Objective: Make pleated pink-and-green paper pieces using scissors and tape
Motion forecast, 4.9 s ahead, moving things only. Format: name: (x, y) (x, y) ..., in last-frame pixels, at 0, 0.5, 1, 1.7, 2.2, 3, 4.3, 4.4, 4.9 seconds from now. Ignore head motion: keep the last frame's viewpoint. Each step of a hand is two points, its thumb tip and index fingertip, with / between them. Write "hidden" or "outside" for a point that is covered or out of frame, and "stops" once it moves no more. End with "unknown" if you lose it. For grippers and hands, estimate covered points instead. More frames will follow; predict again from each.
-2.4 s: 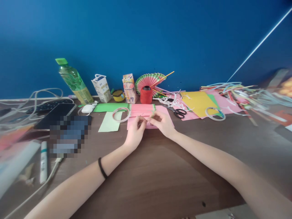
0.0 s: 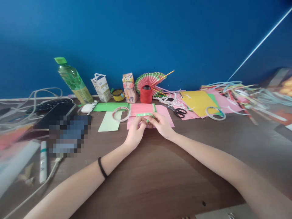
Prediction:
narrow green paper strip: (145, 114) (145, 114) (146, 114) (159, 100) (151, 112) (181, 91) (164, 122) (164, 122) (156, 121)
pleated pink paper with green edges: (142, 108) (142, 108) (142, 108) (142, 108) (142, 108) (143, 108) (112, 99) (112, 99) (116, 102)
thin white tape roll: (121, 114) (121, 114) (121, 114) (121, 114) (121, 114) (120, 114) hidden hidden (114, 115)
left hand: (144, 122)/(146, 125) (146, 122)/(146, 125) (145, 122)/(146, 125) (140, 122)/(141, 124) (142, 118)/(143, 121) (139, 121)/(142, 118) (121, 116)/(122, 109) (121, 116)/(122, 109) (143, 111)/(147, 117)
right hand: (148, 118)/(149, 122) (148, 118)/(149, 122) (148, 118)/(149, 122) (163, 99)/(162, 104) (155, 108)/(152, 114) (180, 89)/(179, 97) (163, 119)/(158, 120) (163, 118)/(158, 119) (157, 119)/(153, 123)

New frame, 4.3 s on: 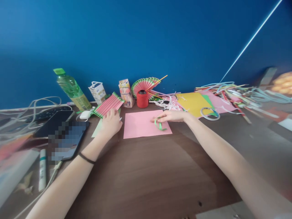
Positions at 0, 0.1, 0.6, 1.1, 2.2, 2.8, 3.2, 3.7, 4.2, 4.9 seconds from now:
narrow green paper strip: (159, 125) (159, 125) (151, 125) (146, 123) (143, 120) (144, 118) (141, 128) (141, 127) stops
flat pink paper sheet: (147, 123) (147, 124) (148, 127) (148, 128) (148, 128) (148, 128) (147, 130) (149, 136) (152, 141) (152, 142)
left hand: (118, 121)/(119, 114) (118, 121)/(119, 115) (138, 116)/(143, 121) (143, 125)/(142, 127) (134, 124)/(131, 123) (133, 125)/(132, 124) (130, 132)/(132, 128) (128, 130)/(129, 128) (130, 131)/(128, 133) (127, 131)/(125, 132)
right hand: (158, 122)/(154, 123) (158, 121)/(153, 123) (151, 123)/(148, 127) (151, 121)/(152, 123) (153, 118)/(149, 117) (154, 116)/(152, 114) (154, 125)/(152, 124) (155, 127)/(152, 125) (155, 121)/(155, 121) (152, 120)/(155, 119)

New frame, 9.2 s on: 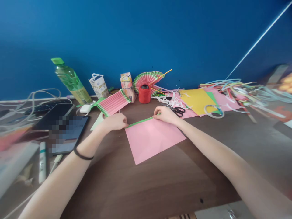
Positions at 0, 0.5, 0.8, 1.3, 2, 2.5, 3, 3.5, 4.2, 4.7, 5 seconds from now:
narrow green paper strip: (141, 122) (140, 122) (141, 122) (140, 121) (147, 119) stops
left hand: (127, 125)/(124, 128) (126, 125)/(125, 128) (127, 125)/(125, 127) (126, 126)/(121, 127) (145, 128)/(145, 117) (149, 130)/(148, 119) unknown

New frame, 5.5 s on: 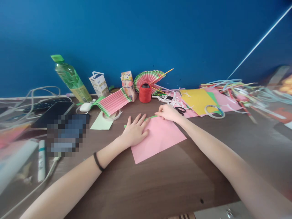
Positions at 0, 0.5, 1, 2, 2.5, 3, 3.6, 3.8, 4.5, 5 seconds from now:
narrow green paper strip: (148, 118) (148, 118) (149, 118) (150, 117) (150, 117) (149, 116) (145, 117) (145, 116) (142, 114) (142, 113)
flat pink paper sheet: (153, 137) (153, 137) (153, 137) (153, 137) (152, 136) (150, 135) (150, 134) (150, 133) (146, 129) (146, 128)
right hand: (155, 113)/(160, 116) (155, 114)/(160, 116) (159, 113)/(163, 116) (163, 112)/(166, 114) (159, 109)/(164, 110) (162, 113)/(167, 113) (163, 112)/(168, 114) (161, 110)/(161, 112) (146, 122)/(142, 113) (154, 117)/(151, 112)

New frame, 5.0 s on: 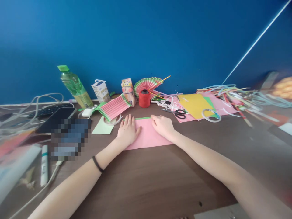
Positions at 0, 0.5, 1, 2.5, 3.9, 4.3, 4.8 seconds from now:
flat pink paper sheet: (146, 132) (146, 126) (149, 127) stops
light green paper sheet: (104, 127) (104, 127) (112, 121) (123, 117) (143, 102) (143, 107) (121, 100)
black-handled scissors: (177, 113) (177, 113) (177, 113) (177, 111) (159, 106) (155, 108) (150, 118)
left hand: (140, 126)/(133, 118) (129, 123)/(128, 118) (109, 129)/(108, 127) (113, 114)/(114, 109) (136, 113)/(130, 112) (141, 122)/(144, 116) (122, 104)/(123, 101)
right hand: (154, 121)/(151, 117) (154, 120)/(152, 112) (155, 119)/(153, 112) (178, 113)/(174, 109) (153, 103)/(142, 109) (149, 110)/(148, 105) (144, 120)/(144, 119)

